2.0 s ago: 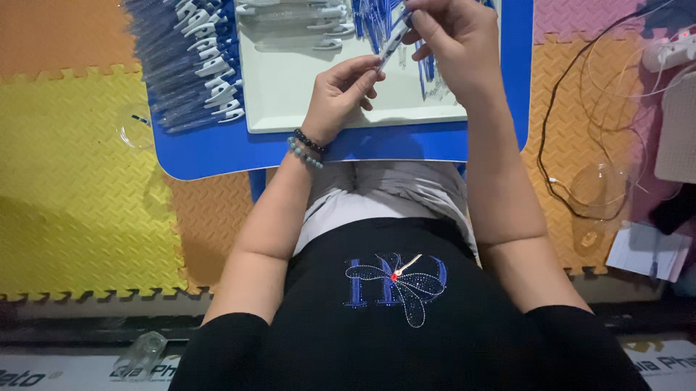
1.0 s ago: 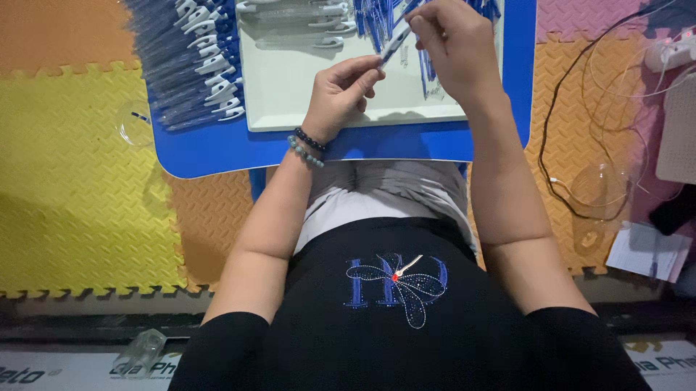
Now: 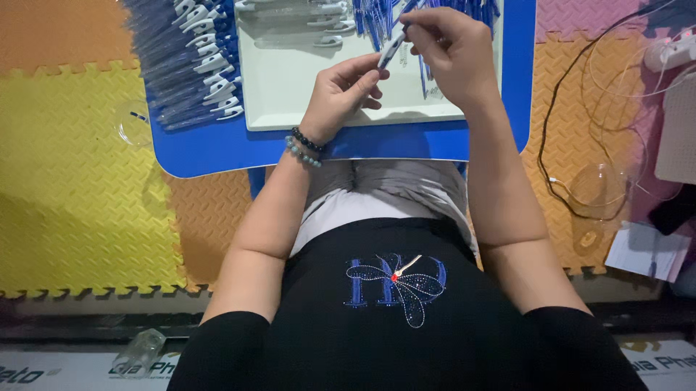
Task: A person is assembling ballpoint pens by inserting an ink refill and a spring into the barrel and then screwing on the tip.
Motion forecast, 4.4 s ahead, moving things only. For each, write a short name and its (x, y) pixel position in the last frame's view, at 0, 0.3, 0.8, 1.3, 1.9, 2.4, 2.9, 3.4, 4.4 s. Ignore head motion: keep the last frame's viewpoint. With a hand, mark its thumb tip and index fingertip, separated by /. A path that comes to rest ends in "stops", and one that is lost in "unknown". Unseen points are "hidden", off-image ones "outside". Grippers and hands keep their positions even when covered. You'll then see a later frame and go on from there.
clear pen with white clip: (390, 48) (390, 44) (386, 54) (197, 17) (197, 21) (179, 15) hidden hidden hidden
clear pen barrel with white clip: (304, 42) (304, 42) (304, 42) (304, 42) (304, 42) (304, 42) (313, 40) (333, 36) (375, 43)
left hand: (376, 76)/(382, 57) (374, 68)/(385, 59) (376, 70)/(384, 61) (203, 25)/(202, 9) (193, 29)/(194, 14) (186, 41)/(185, 11) (309, 55)/(312, 40) (330, 43)/(334, 28) (366, 60)/(369, 40)
right hand: (412, 28)/(402, 19) (409, 34)/(403, 19) (407, 34)/(402, 36) (446, 33)/(443, 24) (446, 37)/(443, 30) (430, 55)/(430, 55) (431, 46)/(435, 23) (431, 43)/outside (407, 49)/(411, 45)

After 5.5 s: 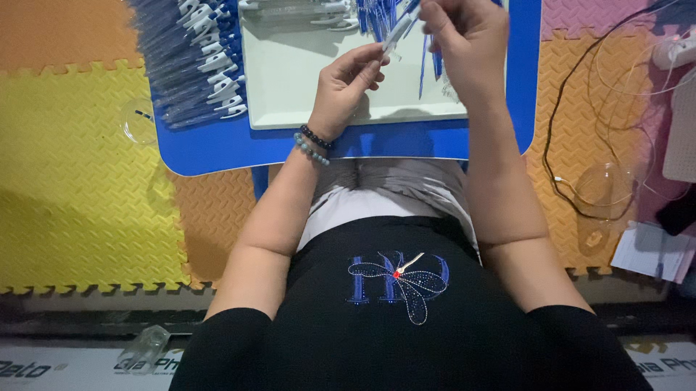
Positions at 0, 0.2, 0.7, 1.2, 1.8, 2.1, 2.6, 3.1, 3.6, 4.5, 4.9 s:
clear pen barrel with white clip: (389, 43) (383, 45) (385, 43) (386, 40) (389, 43) (389, 46) (388, 44) (384, 44) (380, 43) (371, 45) (372, 43)
thin blue ink refill: (422, 70) (424, 58) (430, 32) (431, 46) (421, 7) (417, 11) (396, 31) hidden hidden hidden hidden
right hand: (426, 8)/(423, 11) (421, 51)/(429, 37) (439, 51)/(428, 17) (446, 35)/outside outside outside outside (406, 2)/outside outside/(414, 3) (432, 34)/(439, 41) (440, 27)/(438, 24)

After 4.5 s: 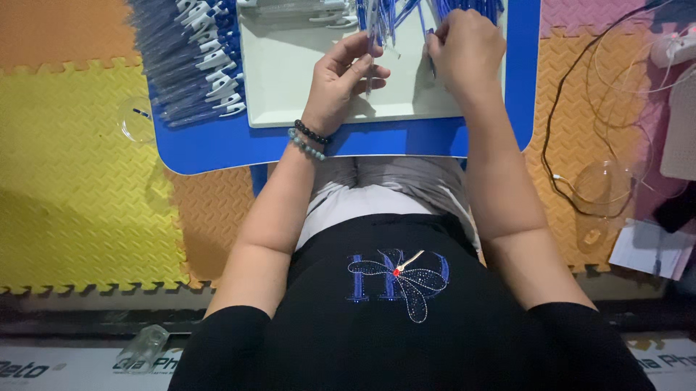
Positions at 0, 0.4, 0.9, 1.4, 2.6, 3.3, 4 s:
clear pen barrel with white clip: (372, 43) (373, 41) (372, 41) (375, 42) (393, 56) stops
thin blue ink refill: (424, 33) (420, 31) (420, 33) (416, 42) (416, 60) stops
left hand: (370, 59)/(373, 37) (371, 60)/(372, 38) (371, 59)/(374, 37) (370, 60)/(376, 41) (379, 74)/(389, 58) stops
right hand: (432, 32)/(439, 39) (441, 26)/(439, 22) (427, 30)/(432, 28) (429, 37)/(427, 9) outside outside outside

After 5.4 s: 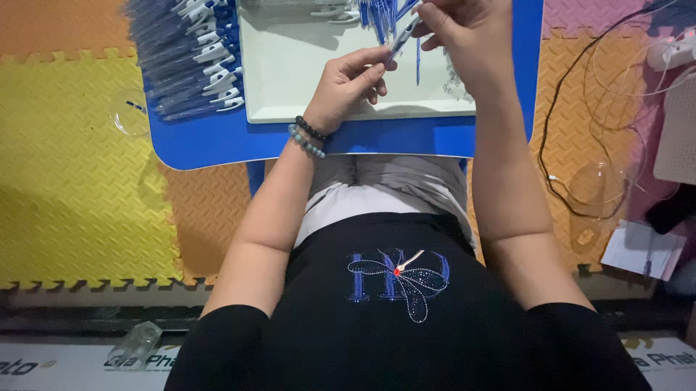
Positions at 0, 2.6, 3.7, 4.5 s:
clear pen barrel with white clip: (315, 15) (314, 13) (386, 52) (367, 35)
left hand: (382, 69)/(393, 51) (302, 9)/outside (383, 60)/(393, 45) (371, 56)/(372, 28)
right hand: (421, 4)/(422, 4) (398, 47)/(402, 43) (417, 4)/outside (415, 35)/(423, 31)

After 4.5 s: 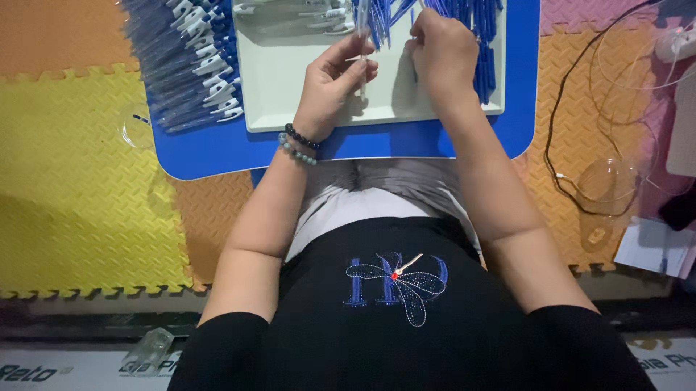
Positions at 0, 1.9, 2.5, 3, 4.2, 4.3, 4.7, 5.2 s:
clear pen barrel with white clip: (362, 41) (384, 58) (382, 56) (379, 55) (381, 65) (383, 66) (390, 64) (390, 62)
thin blue ink refill: (414, 56) (411, 17) (388, 43) hidden hidden hidden hidden hidden
blue pen end piece: hidden hidden hidden hidden (442, 59) (433, 49) (422, 24) (416, 22)
left hand: (366, 63)/(366, 35) (376, 80)/(384, 63) (374, 78)/(381, 61) (372, 77)/(378, 58) (376, 81)/(383, 64) stops
right hand: (411, 38)/(419, 34) outside (403, 11)/(402, 6) outside/(480, 0) (441, 46)/(447, 1) (437, 29)/(437, 6) outside (429, 2)/outside

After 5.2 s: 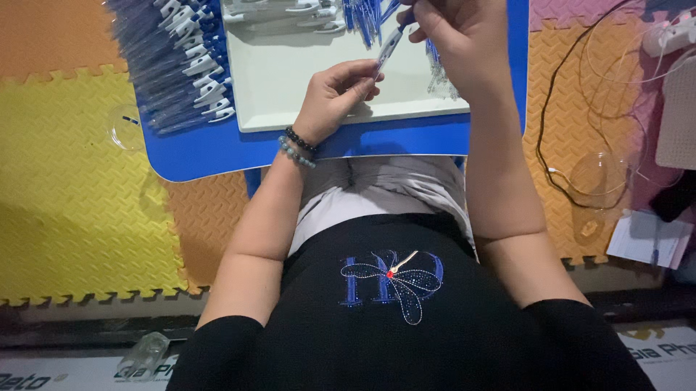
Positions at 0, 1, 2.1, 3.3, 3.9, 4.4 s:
blue pen end piece: (407, 18) (410, 21) (408, 20) (402, 23) (401, 26) (401, 34)
right hand: outside outside outside/(414, 5) (406, 5)/(405, 7) (404, 17)/(404, 19) (402, 23)/(407, 29)

